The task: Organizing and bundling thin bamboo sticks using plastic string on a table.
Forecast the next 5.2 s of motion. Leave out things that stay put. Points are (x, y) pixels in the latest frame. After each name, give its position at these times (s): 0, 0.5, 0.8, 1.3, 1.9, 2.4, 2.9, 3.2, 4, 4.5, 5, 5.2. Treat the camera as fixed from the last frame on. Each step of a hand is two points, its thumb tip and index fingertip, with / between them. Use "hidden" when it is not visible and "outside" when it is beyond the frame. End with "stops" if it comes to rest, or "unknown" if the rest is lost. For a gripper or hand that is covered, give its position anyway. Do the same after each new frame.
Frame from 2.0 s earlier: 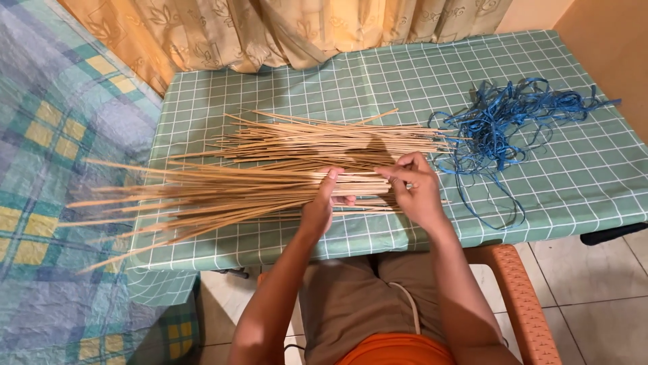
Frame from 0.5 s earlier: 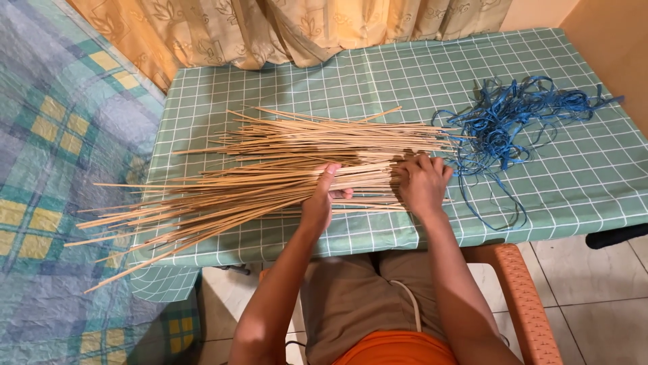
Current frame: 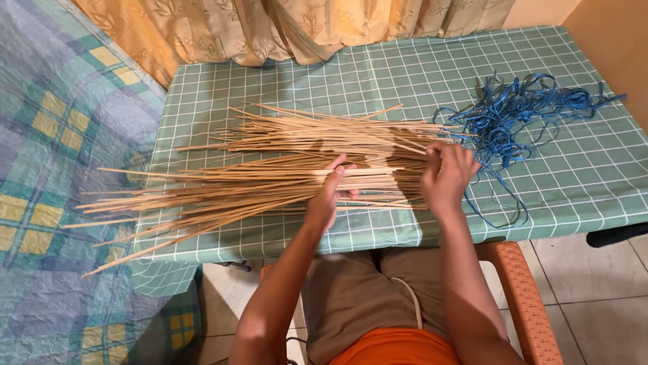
left hand: (340, 171)/(343, 158) (351, 171)/(352, 156) (347, 168)/(352, 164) (331, 169)/(334, 166) (330, 162)/(332, 162) (328, 163)/(331, 165) (327, 165)/(336, 157) (320, 165)/(328, 153) (324, 165)/(333, 157) stops
right hand: (431, 151)/(428, 151) (393, 167)/(393, 167) (380, 169)/(382, 166) (395, 179)/(388, 154) (381, 171)/(377, 150) (373, 171)/(369, 149) (374, 176)/(369, 163) (398, 169)/(401, 164) (406, 163)/(406, 161) (448, 155)/(445, 154) (479, 156)/(498, 131) (441, 153)/(443, 141)

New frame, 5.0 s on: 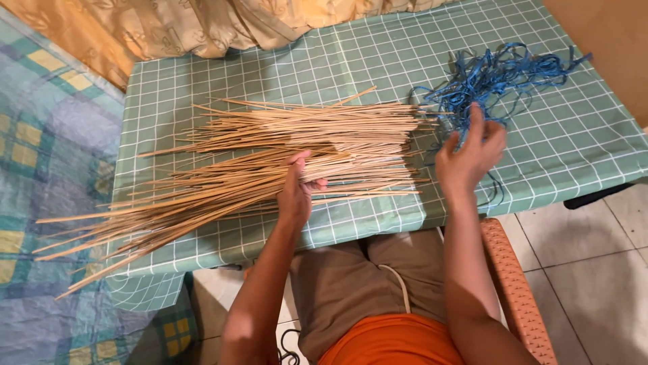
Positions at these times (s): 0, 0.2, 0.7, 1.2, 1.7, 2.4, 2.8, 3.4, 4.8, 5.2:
bundle of thin bamboo sticks: (235, 188) (235, 189) (234, 191) (238, 194) (236, 195) (241, 191) (242, 188) (246, 185) (243, 187) (248, 190)
single thin bamboo stick: hidden hidden hidden (355, 141) (339, 152) (290, 162) (278, 165) (294, 182) hidden hidden
left hand: (300, 162)/(308, 152) (302, 161)/(310, 152) (307, 161)/(315, 152) (307, 161)/(317, 155) (310, 162)/(319, 152) (316, 162)/(320, 149) (314, 161)/(321, 154) (321, 165)/(331, 160) (317, 161)/(319, 147) (310, 157)/(319, 156)
right hand: (454, 135)/(471, 108) (417, 134)/(417, 122) (412, 138)/(411, 139) (464, 124)/(464, 125) (465, 126)/(463, 130) (420, 141)/(419, 141) (403, 145)/(404, 144) (399, 139)/(408, 138) (383, 149)/(393, 156) (387, 147)/(390, 140)

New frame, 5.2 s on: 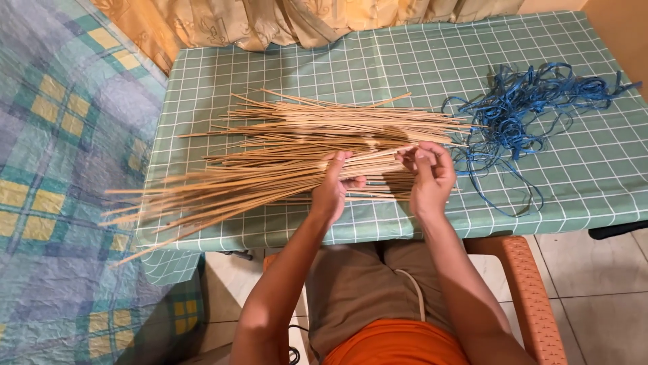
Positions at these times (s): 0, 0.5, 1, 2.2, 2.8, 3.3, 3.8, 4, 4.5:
bundle of thin bamboo sticks: (278, 178) (276, 179) (277, 181) (273, 182) (272, 181) (273, 177) (258, 178) stops
left hand: (342, 153)/(350, 153) (342, 152)/(349, 153) (342, 154)/(349, 154) (346, 155)/(354, 154) (351, 161)/(367, 167) (336, 157)/(347, 147) (323, 157)/(333, 146) (325, 159)/(334, 149) (329, 157)/(338, 150)
right hand: (420, 151)/(424, 144) (412, 161)/(428, 136) (419, 157)/(421, 137) (391, 165)/(405, 139) (384, 167)/(384, 172) (413, 148)/(399, 144) (405, 146)/(402, 142) (400, 146)/(399, 144) (396, 146)/(397, 143)

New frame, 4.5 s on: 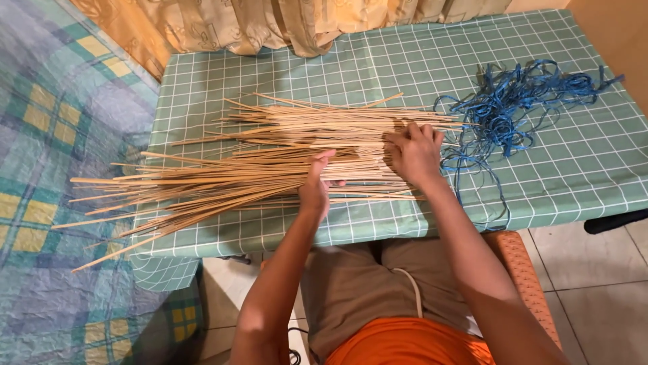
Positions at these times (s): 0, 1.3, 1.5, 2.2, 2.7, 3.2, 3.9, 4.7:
bundle of thin bamboo sticks: (255, 182) (269, 182) (265, 180) (261, 187) (261, 186) (261, 188) (260, 184) (255, 187)
length of blue plastic string: (486, 208) (486, 208) (486, 208) (486, 208) (471, 181) (500, 121) (411, 83) (379, 119)
left hand: (324, 159)/(333, 151) (334, 163)/(337, 164) (329, 159)/(331, 161) (322, 159)/(321, 160) (323, 162)/(326, 165) (325, 159)/(332, 163) (320, 157)/(327, 159) (312, 153)/(313, 158)
right hand: (389, 146)/(391, 143) (394, 155)/(401, 139) (402, 149)/(410, 134) (437, 162)/(418, 164) (486, 170)/(487, 169) (516, 108)/(513, 105) (423, 80)/(423, 73) (415, 128)/(408, 118)

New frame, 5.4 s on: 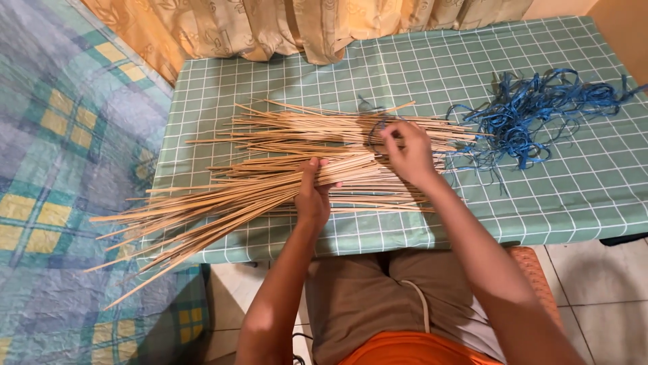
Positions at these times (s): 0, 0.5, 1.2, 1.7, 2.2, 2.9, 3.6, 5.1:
bundle of thin bamboo sticks: (258, 194) (287, 197) (258, 200) (265, 193) (255, 188) (214, 208) (228, 181) (232, 166)
length of blue plastic string: (390, 127) (385, 165) (392, 186) (360, 181) (370, 190) (334, 181) (355, 133) (380, 183)
left hand: (315, 161)/(318, 166) (346, 171)/(362, 162) (335, 175)/(348, 178) (335, 170)/(349, 172) (349, 177)/(358, 182) (280, 164)/(295, 166) (286, 136)/(308, 135) (318, 150)/(326, 153)
right hand: (383, 136)/(382, 136) (374, 181)/(374, 171) (395, 195)/(390, 199) (382, 195)/(369, 182) (390, 150)/(389, 152) (501, 217)/(402, 175) (429, 174)/(421, 163) (589, 123)/(560, 122)

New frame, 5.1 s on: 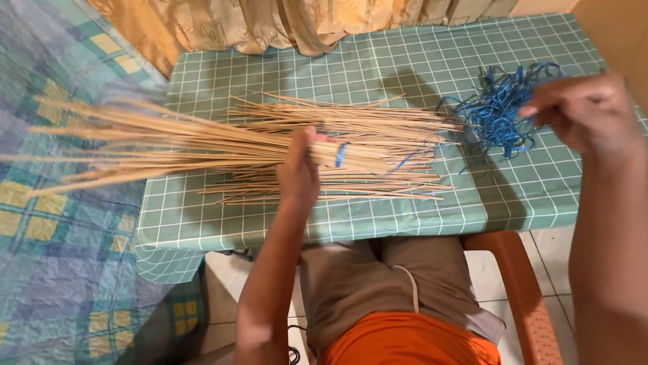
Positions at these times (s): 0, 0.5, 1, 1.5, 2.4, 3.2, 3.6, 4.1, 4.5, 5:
bundle of thin bamboo sticks: (228, 147) (198, 188) (192, 163) (236, 127) (266, 162) (278, 138) (258, 166) (269, 137) (266, 162) (273, 135)
length of blue plastic string: (370, 162) (346, 142) (338, 153) (368, 179) (364, 148) (391, 171) (358, 130) (388, 161) (382, 140) (396, 162)
left hand: (311, 132)/(318, 136) (286, 124)/(296, 129) (274, 121)/(280, 117) (336, 164)/(339, 172) (331, 127)/(342, 129) (364, 147)/(364, 150) (322, 117)/(327, 119) (359, 139)/(369, 133) (346, 119)/(355, 100) (375, 138)/(385, 130)
right hand: (562, 101)/(536, 102) (520, 210)/(529, 203) (493, 271)/(522, 288) (442, 88)/(436, 95) (359, 161)/(354, 173) (412, 121)/(408, 127) (387, 190)/(377, 192) (425, 104)/(418, 99) (394, 175)/(389, 181) (413, 117)/(408, 122)

